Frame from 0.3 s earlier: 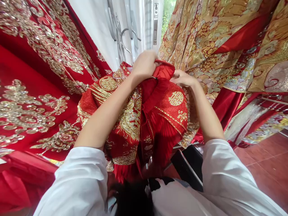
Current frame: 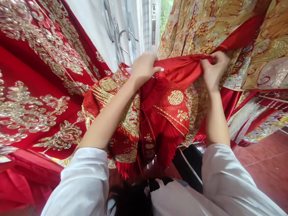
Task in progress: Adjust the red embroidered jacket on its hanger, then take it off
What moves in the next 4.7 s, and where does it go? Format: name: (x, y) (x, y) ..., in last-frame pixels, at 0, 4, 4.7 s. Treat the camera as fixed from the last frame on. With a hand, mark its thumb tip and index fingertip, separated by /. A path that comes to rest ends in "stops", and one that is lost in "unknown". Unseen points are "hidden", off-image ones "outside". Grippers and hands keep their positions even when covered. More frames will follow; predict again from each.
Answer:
red jacket with gold embroidery: (130, 111) (137, 112) (138, 118)
left hand: (159, 64)/(157, 65) (121, 68)/(117, 79) (116, 88)/(107, 90)
right hand: (192, 64)/(195, 66) (161, 75)/(154, 70) (161, 86)/(157, 87)

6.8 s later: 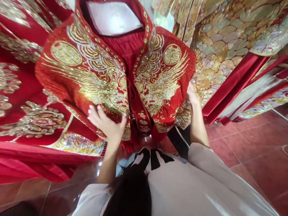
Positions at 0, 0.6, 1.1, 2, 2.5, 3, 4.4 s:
red jacket with gold embroidery: (126, 84) (138, 92) (133, 87) (132, 87) (133, 87) (134, 87) (138, 88)
left hand: (119, 111)/(86, 103) (124, 128)/(120, 124) (126, 129)/(125, 126) (129, 135)/(129, 135) (129, 137)/(129, 137) unknown
right hand: (182, 80)/(177, 75) (200, 100)/(213, 110) unknown

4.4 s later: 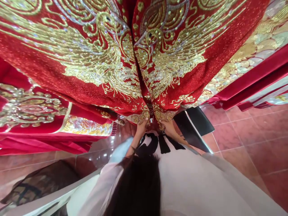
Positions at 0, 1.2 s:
right hand: (159, 120)/(161, 117) (154, 121)/(157, 115)

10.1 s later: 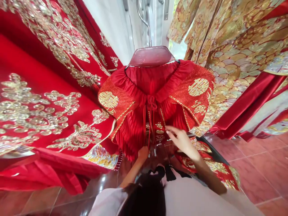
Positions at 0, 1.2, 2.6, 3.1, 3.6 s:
red pleated skirt with gold-trimmed panels: (154, 108) (155, 110) (153, 122) (158, 125) (159, 137)
left hand: (154, 149)/(151, 151) (151, 119)/(151, 117) unknown
right hand: (168, 132)/(164, 128) (158, 123)/(155, 122) (196, 84)/(197, 84) (203, 75)/(201, 75) (193, 97)/(188, 96)

